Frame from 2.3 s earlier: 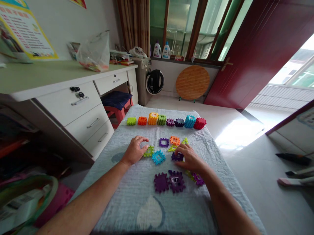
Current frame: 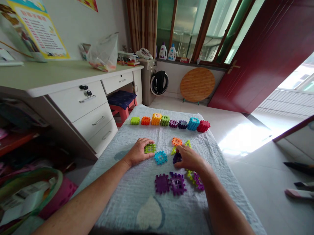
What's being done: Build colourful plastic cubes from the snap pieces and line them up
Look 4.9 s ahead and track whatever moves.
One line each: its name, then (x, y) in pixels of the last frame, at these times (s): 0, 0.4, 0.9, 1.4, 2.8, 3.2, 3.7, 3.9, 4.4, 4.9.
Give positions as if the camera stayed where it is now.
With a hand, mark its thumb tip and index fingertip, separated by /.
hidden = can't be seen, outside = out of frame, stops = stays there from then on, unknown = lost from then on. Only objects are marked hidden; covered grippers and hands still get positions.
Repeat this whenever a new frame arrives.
dark violet square frame piece: (177, 156) (179, 151) (183, 120) stops
dark violet square window piece: (177, 159) (179, 153) (183, 122) stops
lime green square window piece: (150, 149) (150, 149) (150, 148) (150, 149) (146, 141) (147, 142) (148, 143) (148, 143) (160, 122) (168, 117)
left hand: (154, 154)/(155, 144) (155, 153)/(156, 144) (155, 153)/(156, 144) (155, 154)/(156, 145) (143, 136)/(144, 132) (149, 146)/(146, 135) (149, 148)/(149, 138) (149, 148)/(150, 138) (159, 129)/(163, 121) (167, 121)/(169, 116)
right hand: (177, 164)/(177, 155) (180, 157)/(178, 148) (184, 124)/(182, 119) (184, 125)/(181, 120) (188, 145)/(186, 143) stops

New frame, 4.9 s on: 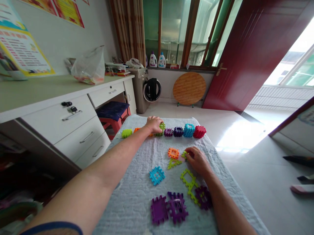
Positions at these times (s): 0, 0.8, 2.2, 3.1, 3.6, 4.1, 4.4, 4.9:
left hand: (161, 131)/(163, 124) (152, 134)/(154, 124) (162, 132)/(162, 125) (162, 126)/(160, 118) (145, 145)/(144, 139) (145, 163)/(148, 158) stops
right hand: (187, 154)/(185, 153) (187, 155)/(185, 153) (187, 155)/(185, 153) (187, 155)/(185, 153) (189, 153)/(187, 151) (191, 154)/(187, 152) (195, 155)/(189, 150) (175, 156)/(174, 148)

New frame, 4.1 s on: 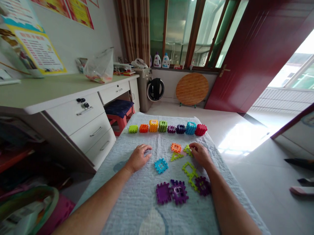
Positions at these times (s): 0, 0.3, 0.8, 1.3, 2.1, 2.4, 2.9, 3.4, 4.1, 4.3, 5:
orange square window piece: (176, 148) (176, 148) (176, 147) (172, 150) (153, 148) (142, 135) (144, 125) stops
left hand: (150, 154)/(153, 150) (149, 154)/(152, 151) (150, 155)/(152, 151) (162, 161)/(160, 145) (155, 154)/(154, 144) (144, 140)/(142, 131) (141, 129)/(144, 124) (143, 130)/(146, 120) (165, 208)/(167, 186) (166, 200)/(172, 180) (176, 195)/(175, 180)
right hand: (192, 149)/(189, 147) (196, 150)/(190, 146) (177, 151)/(177, 143) (174, 156)/(171, 143) (189, 144)/(190, 136) (192, 147)/(191, 144) (191, 148)/(190, 145) stops

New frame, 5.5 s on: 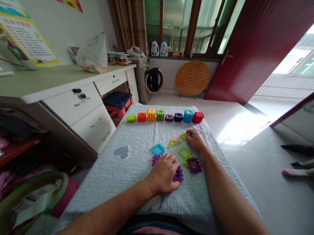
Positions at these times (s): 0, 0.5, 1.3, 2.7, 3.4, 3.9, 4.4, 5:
solid purple square piece: (156, 161) (156, 161) (156, 161) (156, 161) (156, 161) (156, 161) (158, 169) (166, 136)
purple square arched window piece: (177, 174) (155, 158) (163, 165) (164, 166) (164, 166) (164, 166) (162, 167) (168, 135)
purple square four-pane piece: (194, 165) (194, 165) (194, 165) (196, 148) (190, 147) (163, 164) (162, 165) (168, 134)
left hand: (180, 184)/(180, 171) (155, 165)/(161, 152) (163, 174)/(166, 162) (154, 146)/(154, 143) stops
right hand: (187, 136)/(186, 134) (186, 136)/(185, 134) (186, 136)/(185, 133) (194, 149)/(195, 151) (187, 151)/(188, 145) (163, 175)/(161, 159) (164, 176)/(164, 162) (168, 143)/(168, 135)

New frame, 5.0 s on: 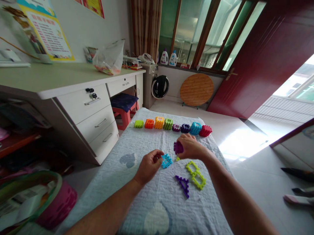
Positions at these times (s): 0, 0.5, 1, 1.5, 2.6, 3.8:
solid purple square piece: (178, 149) (177, 126) stops
purple square arched window piece: (178, 148) (177, 125) stops
purple square four-pane piece: (179, 146) (177, 123) stops
dark violet triangle piece: (183, 185) (183, 185) (183, 185) (183, 185) (183, 185) (182, 174)
right hand: (178, 156)/(178, 147) (177, 129)/(177, 122) (176, 129)/(177, 124) (177, 124)/(178, 117) (200, 152)/(196, 151) (183, 178)/(181, 176)

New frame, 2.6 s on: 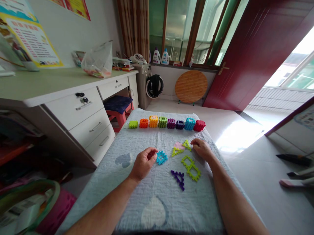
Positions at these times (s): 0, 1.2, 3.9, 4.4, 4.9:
dark violet triangle piece: (179, 178) (176, 169) (180, 121) stops
light blue square window piece: (161, 157) (161, 157) (161, 157) (159, 157) (164, 151)
right hand: (195, 146)/(191, 145) (177, 172)/(175, 171) unknown

